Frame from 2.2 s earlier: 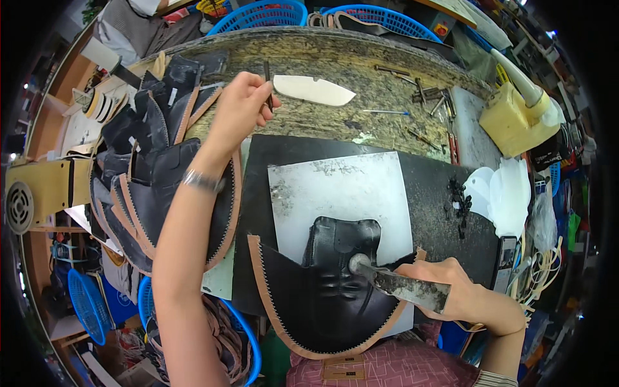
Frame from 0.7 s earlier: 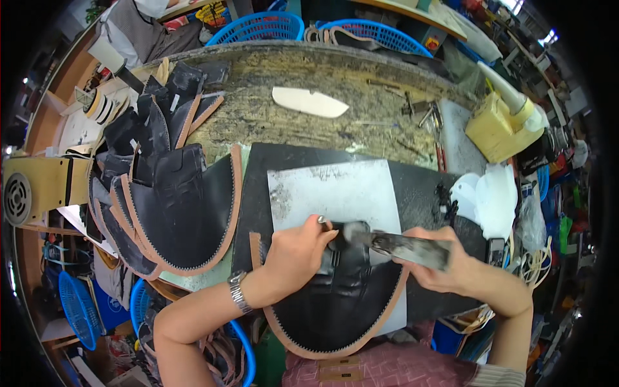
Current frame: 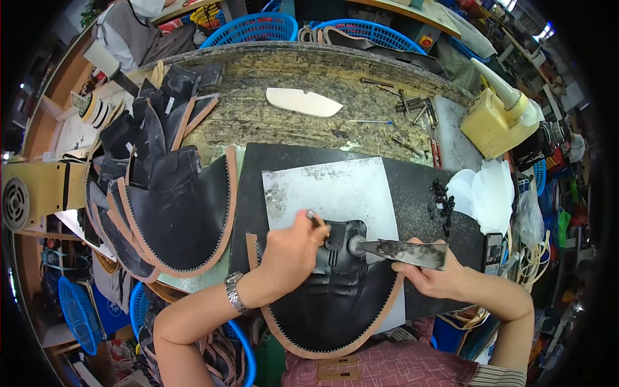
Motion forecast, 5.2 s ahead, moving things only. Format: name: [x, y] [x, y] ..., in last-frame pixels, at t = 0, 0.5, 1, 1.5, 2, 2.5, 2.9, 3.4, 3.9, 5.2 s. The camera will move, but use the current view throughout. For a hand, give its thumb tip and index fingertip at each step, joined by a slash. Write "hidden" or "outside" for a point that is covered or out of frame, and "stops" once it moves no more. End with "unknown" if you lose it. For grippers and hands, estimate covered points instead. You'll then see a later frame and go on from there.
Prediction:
metal hammer with wooden handle: [404, 253] [488, 272] [411, 240] [365, 277] [413, 100] [442, 125] [388, 257] [415, 251] [391, 245] [404, 249]
thin metal hole punch: [317, 223] [334, 238] [325, 225] [227, 176] [159, 169] [299, 224] [296, 245] [299, 244] [300, 242] [320, 236]
black leather shoe upper with tan trim: [331, 290] [331, 290] [331, 290] [321, 297] [369, 111] [364, 118] stops
black leather shoe upper with tan trim: [180, 211] [180, 211] [180, 211] [180, 211] [184, 214] [325, 305] [369, 116] stops
left hand: [324, 228]/[320, 225] [335, 239]/[332, 235] [329, 233]/[326, 229] [225, 170]/[229, 177] [166, 170]/[159, 172] [300, 237]/[285, 239] [305, 244]/[302, 242] [312, 245]/[307, 242] [308, 242]/[308, 242] [326, 240]/[324, 240]
right hand: [400, 269]/[399, 261] [434, 283]/[424, 280] [411, 268]/[404, 263] [391, 277]/[388, 267] [420, 106]/[421, 94] [433, 163]/[428, 140] [392, 273]/[388, 259] [401, 284]/[399, 266] [389, 265]/[385, 255] [404, 274]/[409, 257]

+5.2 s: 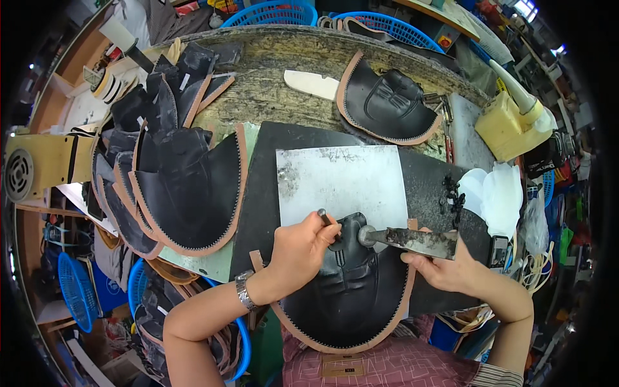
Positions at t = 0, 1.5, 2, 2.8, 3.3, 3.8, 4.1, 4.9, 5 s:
metal hammer with wooden handle: [411, 240] [428, 235] [404, 248] [397, 254] [403, 257] [419, 265] [407, 258] [442, 257] [514, 290]
thin metal hole punch: [328, 222] [299, 229] [309, 249] [316, 240] [312, 235] [338, 251] [325, 230] [334, 241] [348, 257]
black leather shoe upper with tan trim: [188, 192] [353, 288] stops
left hand: [334, 226]/[331, 225] [308, 235]/[309, 230] [320, 251]/[315, 246] [324, 244]/[321, 240] [323, 237]/[320, 238] [341, 250]/[334, 248] [333, 231]/[330, 233] [336, 247]/[331, 243] [346, 254]/[343, 251]
right hand: [409, 266]/[415, 249] [427, 250]/[426, 222] [407, 266]/[399, 247] [400, 269]/[397, 257] [397, 273]/[395, 263] [419, 286]/[416, 275] [403, 275]/[402, 266] [417, 280]/[420, 274] [434, 292]/[430, 283]

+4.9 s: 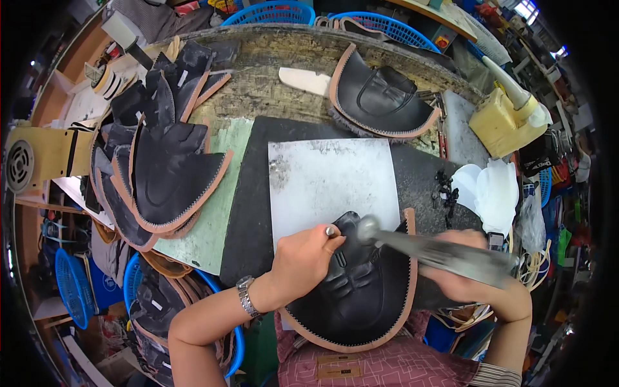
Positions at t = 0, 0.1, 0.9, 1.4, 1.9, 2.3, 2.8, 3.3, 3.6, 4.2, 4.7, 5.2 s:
metal hammer with wooden handle: [440, 254] [513, 291] [430, 71] [487, 114] [400, 244] [413, 231] [411, 236] [416, 239] [437, 232] [434, 236] [377, 263] [413, 87]
thin metal hole punch: [331, 233] [344, 250] [198, 126] [216, 182] [315, 223] [324, 221] [321, 218] [323, 209] [336, 215] [342, 221] [223, 131] [124, 155]
black leather shoe upper with tan trim: [352, 283] [352, 283] [392, 92] [393, 98] [393, 98] [393, 98] [393, 98] [393, 98] [393, 98] [393, 98] [393, 98] hidden
black leather shoe upper with tan trim: [174, 176] [174, 176] [194, 187] [308, 272] [354, 279] [354, 279] [354, 279] [354, 279] [354, 279] [354, 279] [345, 293] [385, 99]
left hand: [332, 239]/[328, 235] [342, 247]/[339, 243] [199, 131]/[189, 135] [251, 204]/[242, 214] [325, 224]/[324, 221] [334, 228]/[330, 224] [333, 221]/[329, 223] [334, 217]/[331, 217] [348, 225]/[342, 221] [348, 230]/[345, 228] [220, 129]/[220, 141] [139, 153]/[138, 158]
right hand: [414, 277]/[418, 271] [431, 290]/[427, 280] [429, 86]/[433, 76] [470, 132]/[465, 112] [410, 270]/[401, 250] [419, 258]/[421, 244] [409, 255]/[404, 247] [413, 259]/[409, 249] [434, 260]/[431, 243] [429, 265]/[426, 251] [399, 272]/[400, 256] [423, 102]/[434, 98]

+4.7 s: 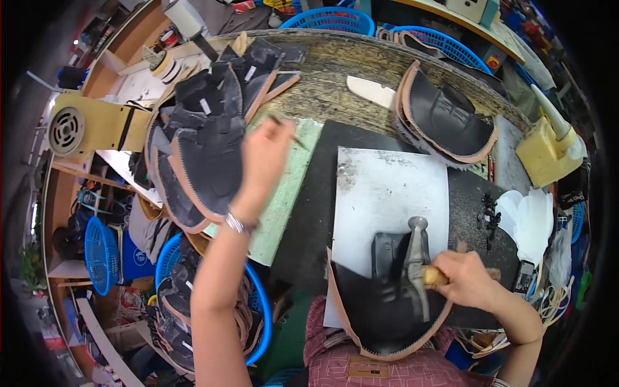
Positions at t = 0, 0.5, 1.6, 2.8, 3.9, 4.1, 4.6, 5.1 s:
metal hammer with wooden handle: [418, 273] [462, 108] [445, 242] [446, 248] [444, 255] [405, 260] [462, 116] [522, 169]
thin metal hole punch: [286, 132] [187, 141] [368, 219] [378, 211] [357, 197] [235, 137] [234, 146] [201, 144]
black leather shoe upper with tan trim: [387, 298] [437, 117] [449, 123] [449, 123] [449, 123] [449, 123] hidden hidden
black leather shoe upper with tan trim: [211, 166] [235, 172] [395, 277] [395, 277] [395, 277] [381, 290] [437, 116] [446, 126]
left hand: [284, 129]/[282, 141] [203, 142]/[201, 146] [375, 228]/[369, 224] [385, 215]/[380, 215] [357, 188]/[359, 195] [237, 133]/[236, 145] [235, 149]/[226, 150] [224, 159]/[217, 160]
right hand: [436, 284]/[440, 268] [470, 123]/[480, 119] [447, 264]/[453, 248] [441, 268]/[442, 256] [447, 260]/[453, 244] [433, 270]/[433, 256] [468, 131]/[481, 127] [510, 182]/[515, 172]

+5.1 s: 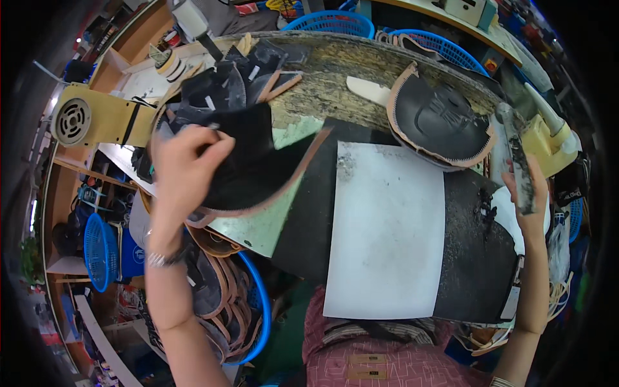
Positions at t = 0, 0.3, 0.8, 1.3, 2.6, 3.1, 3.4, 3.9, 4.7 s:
metal hammer with wooden handle: [517, 163] [506, 188] [442, 234] [457, 251] [529, 269] [469, 238] [461, 246] [503, 193] [538, 187]
thin metal hole punch: [212, 131] [358, 219] [368, 208] hidden [393, 221] [390, 214] [397, 220] [314, 178] [297, 225]
white cutting board: [387, 226] [387, 226] [387, 226] [387, 226] [387, 226] [387, 226] [387, 226] [387, 226] [266, 176]
black leather shoe upper with tan trim: [247, 163] [396, 266] [393, 273] [393, 273] [393, 273] [393, 273] [393, 273] [434, 200] [440, 121]
left hand: [233, 145]/[226, 146] [362, 220]/[356, 217] [374, 210]/[372, 209] [384, 231]/[381, 223] [395, 225]/[391, 216] [394, 220]/[391, 216] [396, 227]/[392, 223] [329, 196]/[328, 197] [292, 227]/[292, 222]
right hand: [506, 175]/[511, 166] [487, 220]/[486, 205] [440, 259]/[438, 244] [451, 263]/[453, 253] [470, 274]/[466, 264] [458, 263]/[456, 254] [455, 271]/[459, 255] [485, 198]/[495, 185] [536, 206]/[543, 201]

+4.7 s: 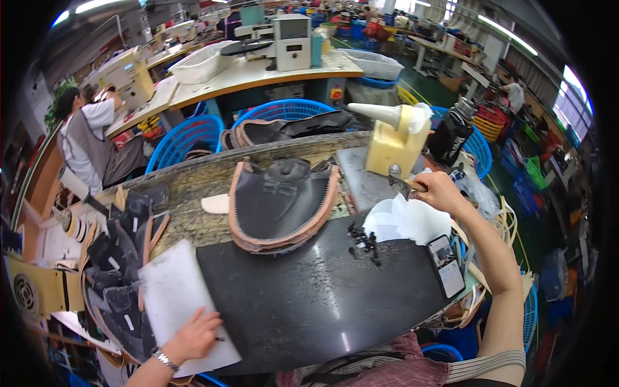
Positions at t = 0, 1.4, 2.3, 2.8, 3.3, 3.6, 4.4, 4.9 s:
metal hammer with wooden handle: [402, 184] [445, 180] [445, 180] [445, 180] hidden hidden hidden hidden
white cutting board: [184, 308] [176, 321] [176, 321] hidden hidden hidden hidden hidden
black leather shoe upper with tan trim: [282, 198] [279, 190] [207, 290] [365, 369] hidden hidden hidden hidden
left hand: [216, 342]/[211, 339] [257, 216]/[232, 220] [202, 267]/[201, 236] unknown
right hand: [412, 198]/[417, 188] [279, 150]/[286, 162] [270, 371]/[260, 361] outside outside outside outside outside

